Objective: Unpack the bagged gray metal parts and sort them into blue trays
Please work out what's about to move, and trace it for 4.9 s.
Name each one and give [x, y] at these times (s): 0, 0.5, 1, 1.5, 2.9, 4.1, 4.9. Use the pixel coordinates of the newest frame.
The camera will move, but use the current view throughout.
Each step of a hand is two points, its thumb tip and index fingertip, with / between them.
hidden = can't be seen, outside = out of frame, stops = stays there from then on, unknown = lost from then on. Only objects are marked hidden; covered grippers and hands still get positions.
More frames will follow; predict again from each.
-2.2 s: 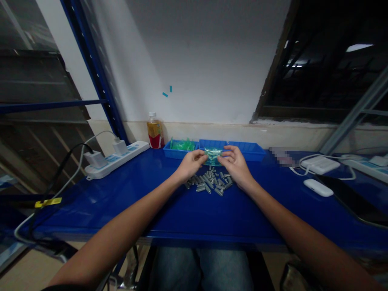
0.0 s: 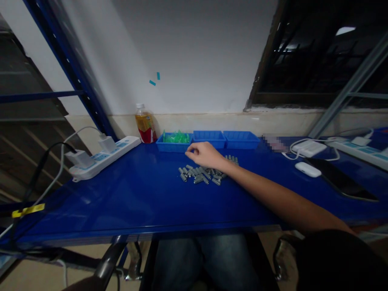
gray metal cylinder: hidden [178, 168] [195, 159] [194, 163] hidden hidden hidden
gray metal cylinder: hidden hidden hidden hidden hidden [194, 163] [217, 124]
right hand: [186, 152]/[187, 153] [203, 161]/[202, 163] [196, 162]/[195, 162] [198, 160]/[199, 166] [198, 163]/[199, 169] [195, 166]/[194, 166] [217, 129]/[216, 128]

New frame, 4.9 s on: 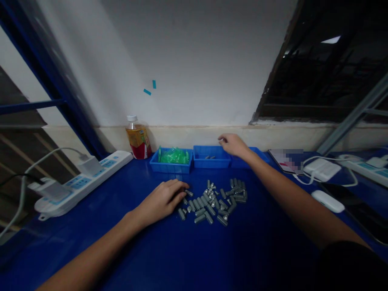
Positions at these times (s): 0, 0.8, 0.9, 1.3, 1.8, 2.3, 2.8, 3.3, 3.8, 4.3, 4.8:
gray metal cylinder: [189, 193] [189, 193] [189, 193] [189, 193] [194, 192] [199, 182] [203, 179] [221, 154] hidden hidden hidden
gray metal cylinder: hidden hidden hidden hidden hidden hidden hidden hidden [196, 181] [198, 182] [212, 158]
left hand: [185, 195]/[191, 191] [184, 194]/[188, 192] [181, 193]/[189, 190] [187, 203]/[189, 201] [191, 195]/[194, 191] [201, 181]/[198, 182] [206, 190]/[206, 184] [192, 198]/[197, 190] [194, 182]/[193, 182] [198, 187]/[198, 183] [196, 207]/[196, 196]
right hand: [221, 146]/[220, 144] [248, 169]/[247, 172] [249, 169]/[248, 171] [247, 166]/[245, 163] [236, 164]/[237, 161] [214, 186]/[212, 175] [207, 187]/[207, 187] [218, 157]/[222, 158] [200, 185]/[197, 178] [201, 179]/[203, 186] [209, 161]/[212, 160]

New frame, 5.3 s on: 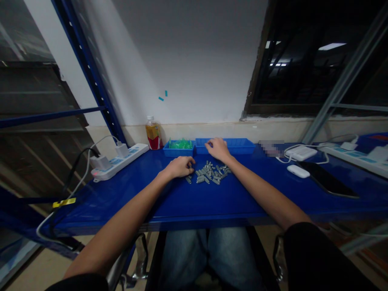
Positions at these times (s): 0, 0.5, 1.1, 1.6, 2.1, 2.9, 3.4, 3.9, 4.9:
gray metal cylinder: hidden hidden hidden [189, 172] [191, 156] hidden hidden hidden hidden
gray metal cylinder: hidden hidden hidden hidden hidden [197, 170] [195, 156] [196, 155] [217, 139]
left hand: [193, 170]/[195, 164] [196, 156]/[195, 154] [192, 160]/[191, 160] [193, 178]/[193, 177] [193, 155]/[190, 153] [200, 176]/[198, 170] [196, 156]/[197, 151] [197, 157]/[197, 156] [192, 170]/[198, 167]
right hand: [206, 146]/[207, 146] [196, 154]/[197, 157] [198, 150]/[200, 149] [207, 142]/[210, 144] [194, 158]/[193, 157] [202, 154]/[201, 155] [197, 160]/[194, 155] [199, 155]/[197, 157] [215, 141]/[214, 139]

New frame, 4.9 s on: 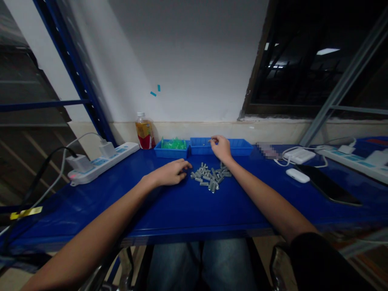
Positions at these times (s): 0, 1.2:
left hand: [185, 174]/[192, 170] [190, 162]/[190, 159]
right hand: [212, 142]/[211, 140] [194, 163]/[191, 159]

